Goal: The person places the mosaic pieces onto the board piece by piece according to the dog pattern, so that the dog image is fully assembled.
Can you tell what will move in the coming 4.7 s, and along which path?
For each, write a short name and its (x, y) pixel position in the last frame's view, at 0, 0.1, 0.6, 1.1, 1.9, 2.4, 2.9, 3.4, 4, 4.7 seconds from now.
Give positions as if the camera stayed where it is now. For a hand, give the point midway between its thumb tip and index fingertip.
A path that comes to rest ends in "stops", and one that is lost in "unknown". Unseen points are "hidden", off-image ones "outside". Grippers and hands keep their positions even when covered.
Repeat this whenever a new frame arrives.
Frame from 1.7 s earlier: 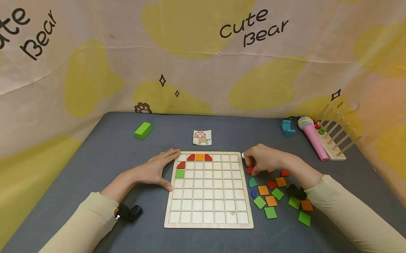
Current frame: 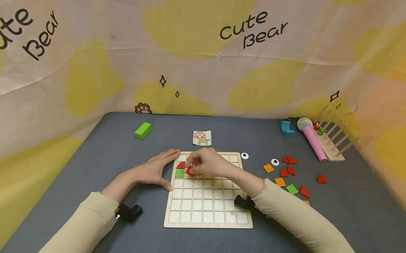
red quarter-circle tile: (190, 171) (186, 172) (178, 178) (178, 182) stops
right hand: (187, 171) (183, 172) (177, 177) (177, 182) (176, 183) (189, 169) (223, 145) (240, 151) (241, 156) (242, 157)

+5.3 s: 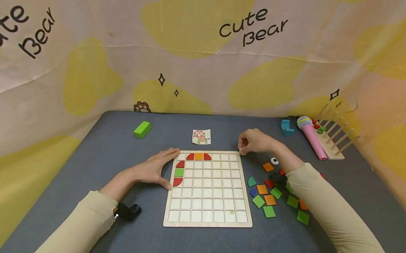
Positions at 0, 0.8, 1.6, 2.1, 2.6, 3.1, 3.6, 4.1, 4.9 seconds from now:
round white eye tile: (241, 150) (198, 154) (189, 164) stops
right hand: (237, 152) (196, 152) (186, 162) (185, 163) (185, 164) (201, 152) (245, 143) (265, 152) (273, 161)

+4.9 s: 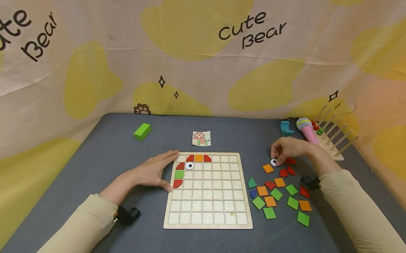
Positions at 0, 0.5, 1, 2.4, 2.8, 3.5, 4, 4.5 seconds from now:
round white eye tile: (274, 162) (271, 159) (261, 148) (213, 160) (206, 165) stops
right hand: (273, 162) (269, 159) (257, 149) (209, 159) (204, 164) stops

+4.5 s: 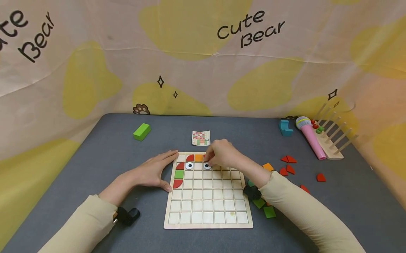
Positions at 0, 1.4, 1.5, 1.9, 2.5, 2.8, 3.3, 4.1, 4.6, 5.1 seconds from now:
red triangle tile: (284, 159) (284, 159) (284, 159) (283, 158) (274, 153) (256, 150) (226, 152) (197, 161) (198, 167) (198, 167)
right hand: (205, 163) (282, 159) (282, 159) (281, 159) (273, 153) (255, 150) (225, 152) (195, 160) (194, 166) (194, 167)

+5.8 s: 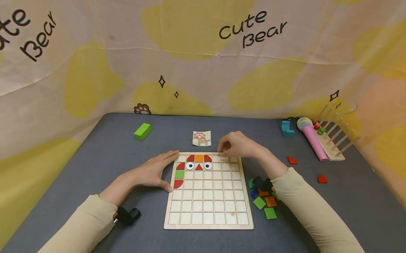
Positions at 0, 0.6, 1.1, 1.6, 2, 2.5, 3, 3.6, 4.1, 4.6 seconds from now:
red quarter-circle tile: (292, 160) (292, 160) (292, 160) (292, 160) (292, 158) (269, 156) (230, 163) (209, 172) stops
right hand: (219, 155) (269, 151) (286, 160) (287, 161) (288, 160) (266, 156) (227, 163) (205, 171) stops

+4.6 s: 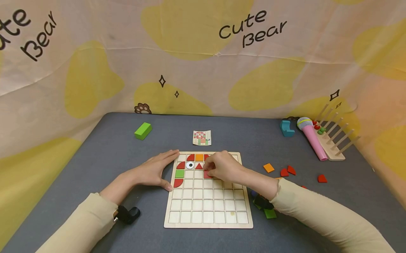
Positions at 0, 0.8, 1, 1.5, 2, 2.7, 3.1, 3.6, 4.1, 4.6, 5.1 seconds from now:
red quarter-circle tile: (270, 185) (270, 185) (270, 185) (270, 185) (270, 185) (269, 184) (269, 182) (262, 177) (243, 175) (221, 181) (210, 182)
right hand: (203, 173) (210, 168) (220, 162) (248, 160) (264, 179) (267, 186) (267, 184) (258, 179) (239, 177) (219, 181) (209, 180)

